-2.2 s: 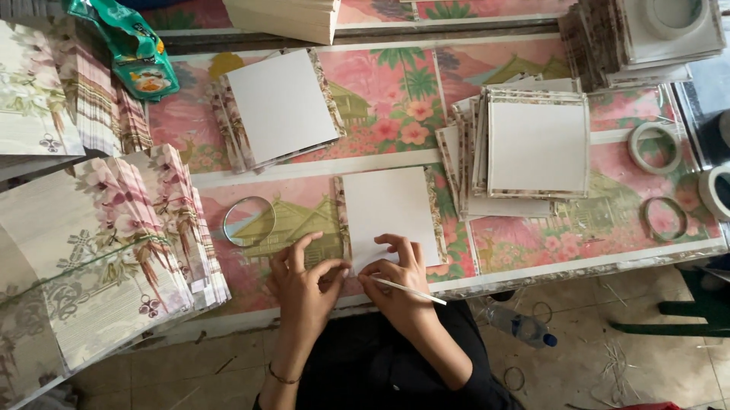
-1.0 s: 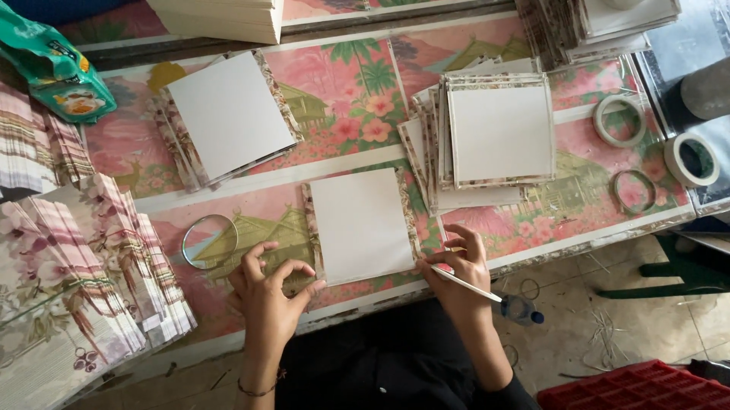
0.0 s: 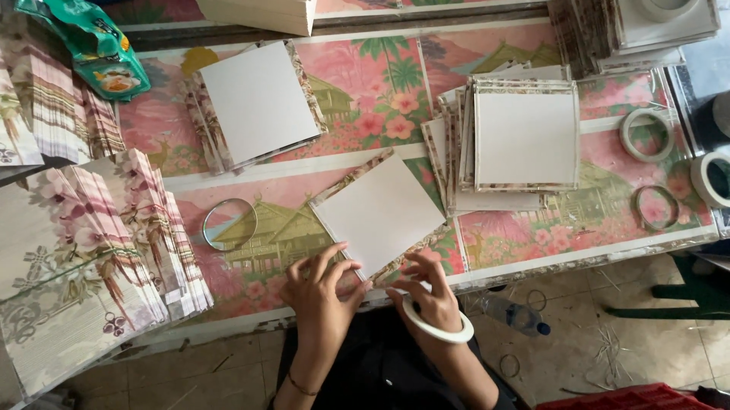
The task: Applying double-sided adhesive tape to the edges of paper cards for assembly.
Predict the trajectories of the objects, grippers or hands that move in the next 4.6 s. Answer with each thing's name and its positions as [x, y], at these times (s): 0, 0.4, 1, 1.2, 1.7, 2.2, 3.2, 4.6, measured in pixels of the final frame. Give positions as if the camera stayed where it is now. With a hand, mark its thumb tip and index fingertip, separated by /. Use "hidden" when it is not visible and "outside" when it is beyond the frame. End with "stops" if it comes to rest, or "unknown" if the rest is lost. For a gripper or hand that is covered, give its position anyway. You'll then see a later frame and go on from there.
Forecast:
thin white tape roll: [438, 320] [430, 296] [496, 243] [489, 242] [412, 307] [429, 317] [500, 270] [422, 306]
white card with floral edges: [379, 216] [379, 216] [379, 216] [378, 215] [393, 220] [394, 224] [391, 224] [374, 224]
left hand: [368, 285]/[359, 272] [379, 284]/[360, 271] [372, 284]/[360, 273] [370, 283]/[359, 273] [366, 272]/[355, 250] [367, 285]/[359, 266] [368, 286]/[359, 266] [357, 292]/[350, 272]
right hand: [390, 290]/[392, 285] [387, 271]/[391, 270] [450, 226]/[455, 227] [447, 227]/[452, 224] [370, 286]/[378, 288] [389, 290]/[391, 285] [456, 246]/[462, 247] [379, 283]/[380, 284]

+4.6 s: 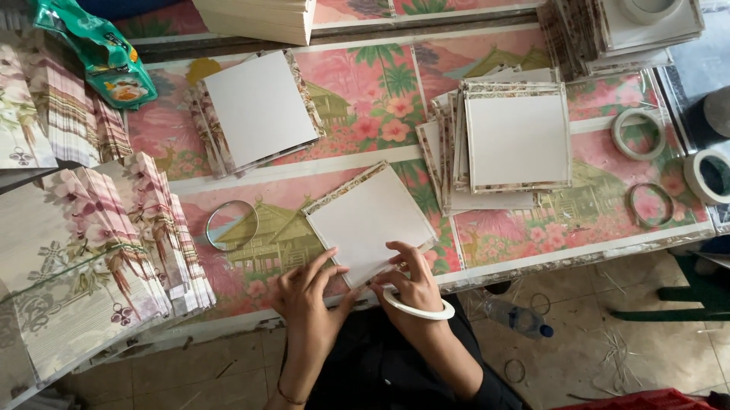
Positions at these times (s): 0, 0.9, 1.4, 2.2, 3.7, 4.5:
thin white tape roll: [419, 304] [478, 257] [452, 286] [483, 329] [412, 300] [392, 293]
white card with floral edges: [371, 223] [368, 226] [362, 215] [369, 237] [518, 127] [518, 127]
white card with floral edges: [259, 108] [259, 108] [259, 108] [259, 108] [361, 219] [363, 214]
left hand: [356, 291]/[348, 272] [361, 292]/[346, 275] [391, 262]/[381, 237] [423, 280]/[400, 233] [326, 269]/[321, 265] [332, 275]/[325, 268]
right hand: [376, 282]/[378, 283] [438, 237]/[442, 237] [414, 265]/[420, 261] [439, 301]/[444, 296] [360, 282]/[365, 277] [345, 268]/[351, 260]

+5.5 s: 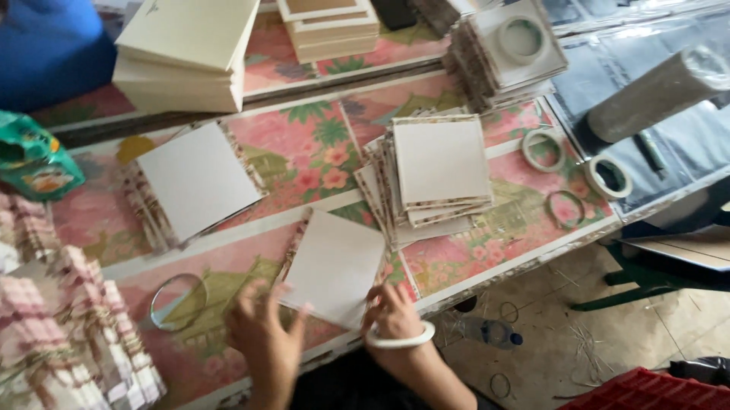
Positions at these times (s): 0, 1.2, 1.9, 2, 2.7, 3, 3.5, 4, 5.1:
thin white tape roll: [399, 334] [389, 331] [437, 272] [435, 273] [369, 360] [384, 362] [380, 337] [434, 290] [373, 357]
left hand: [307, 309]/[287, 290] [333, 337]/[320, 324] [331, 336]/[318, 328] [332, 337]/[318, 329] [317, 328]/[310, 324] [318, 336]/[309, 326] [326, 338]/[317, 332] [324, 339]/[311, 337] [314, 328]/[309, 315]
right hand: [371, 319]/[369, 320] [346, 321]/[349, 318] [396, 263]/[399, 262] [395, 265]/[398, 264] [322, 354]/[316, 321] [340, 343]/[334, 340] [336, 324]/[340, 325] [389, 282]/[394, 275] [319, 363]/[317, 329]

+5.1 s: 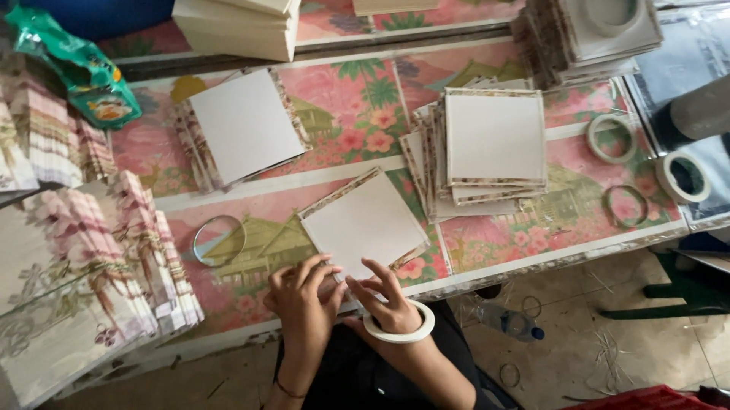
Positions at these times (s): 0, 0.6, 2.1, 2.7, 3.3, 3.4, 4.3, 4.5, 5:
thin white tape roll: [399, 321] [407, 308] [447, 286] [454, 306] [497, 313] [512, 304] [486, 286] [429, 312] [391, 320]
white card with floral edges: [364, 228] [363, 229] [349, 226] [350, 228] [401, 270] [409, 262] [491, 138] stops
white card with floral edges: [246, 125] [246, 125] [246, 125] [246, 125] [246, 125] [246, 125] [363, 241] stops
left hand: [343, 286]/[340, 272] [350, 297]/[340, 278] [350, 274]/[331, 260] [400, 270]/[382, 248] [413, 324]/[407, 271] [389, 303]/[393, 257] [382, 297]/[381, 270] [331, 291]/[333, 281] [330, 301]/[327, 299]
right hand: [346, 318]/[348, 286] [368, 288]/[368, 288] [404, 270]/[408, 265] [417, 277]/[416, 277] [456, 294]/[482, 261] [469, 284]/[499, 250] [441, 251]/[437, 242] [379, 286]/[379, 284] [343, 307]/[344, 306]

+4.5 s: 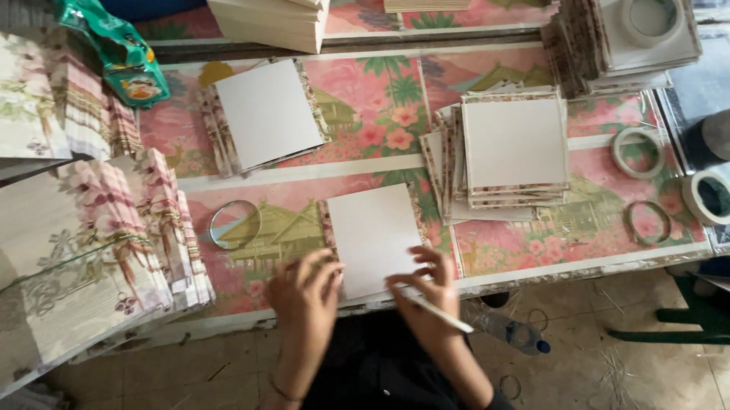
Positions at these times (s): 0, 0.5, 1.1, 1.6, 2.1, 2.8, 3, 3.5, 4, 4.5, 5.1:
thin white tape roll: [438, 312] [399, 316] [473, 304] [475, 303] [414, 321] [430, 303] [429, 301] [490, 250] [461, 286] [407, 326] [419, 307]
white card with floral edges: [375, 239] [376, 238] [376, 238] [380, 238] [379, 223] [379, 224] [378, 224] [381, 223] [381, 226] [377, 230] [378, 234]
left hand: [342, 282]/[345, 273] [340, 293]/[337, 291] [343, 301]/[336, 291] [342, 296]/[332, 286] [368, 284]/[363, 273] [370, 295]/[361, 276] [373, 294]/[360, 277] [372, 293]/[361, 280] [335, 271]/[318, 258] [354, 288]/[346, 285] [359, 297]/[352, 286]
right hand: [390, 282]/[391, 279] [352, 300]/[354, 299] [422, 280]/[427, 281] [435, 276]/[442, 276] [376, 296]/[379, 286] [386, 282]/[391, 279] [388, 281]/[387, 277] [449, 231]/[451, 231] [430, 274]/[425, 276] [357, 313]/[357, 284] [378, 288]/[384, 288]

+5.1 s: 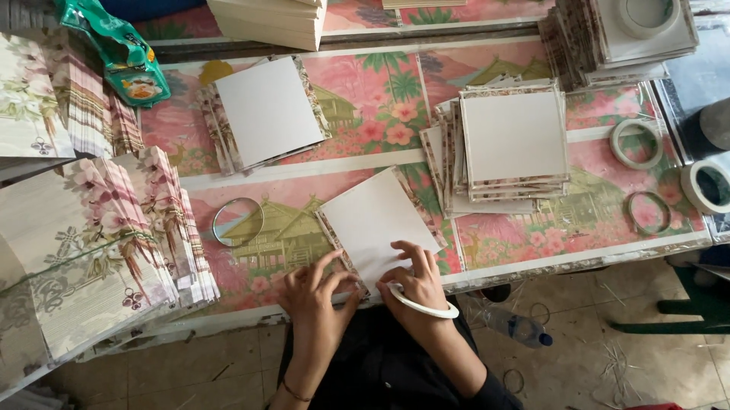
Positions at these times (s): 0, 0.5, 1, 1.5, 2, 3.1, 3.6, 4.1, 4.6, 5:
thin white tape roll: [422, 301] [467, 275] [489, 255] [444, 297] [410, 312] [478, 261] [472, 260] [450, 285] [476, 322] [480, 323]
white card with floral edges: [380, 229] [378, 229] [378, 229] [381, 226] [378, 218] [377, 220] [372, 216] [357, 215] [358, 214] [388, 272]
left hand: [362, 292]/[355, 281] [368, 297]/[350, 282] [366, 299]/[348, 278] [321, 249]/[298, 228] [357, 278]/[352, 269] [367, 284]/[347, 284] [349, 279]/[331, 277] [399, 261]/[387, 236] [406, 260]/[386, 210] [447, 329]/[405, 260]
right hand: [381, 283]/[387, 282] [417, 262]/[423, 258] [445, 241]/[452, 244] [408, 285]/[406, 285] [360, 304]/[363, 268] [431, 247]/[439, 244] [432, 246]/[438, 241] [412, 264]/[415, 259] [431, 285]/[433, 283] [436, 303]/[444, 284]

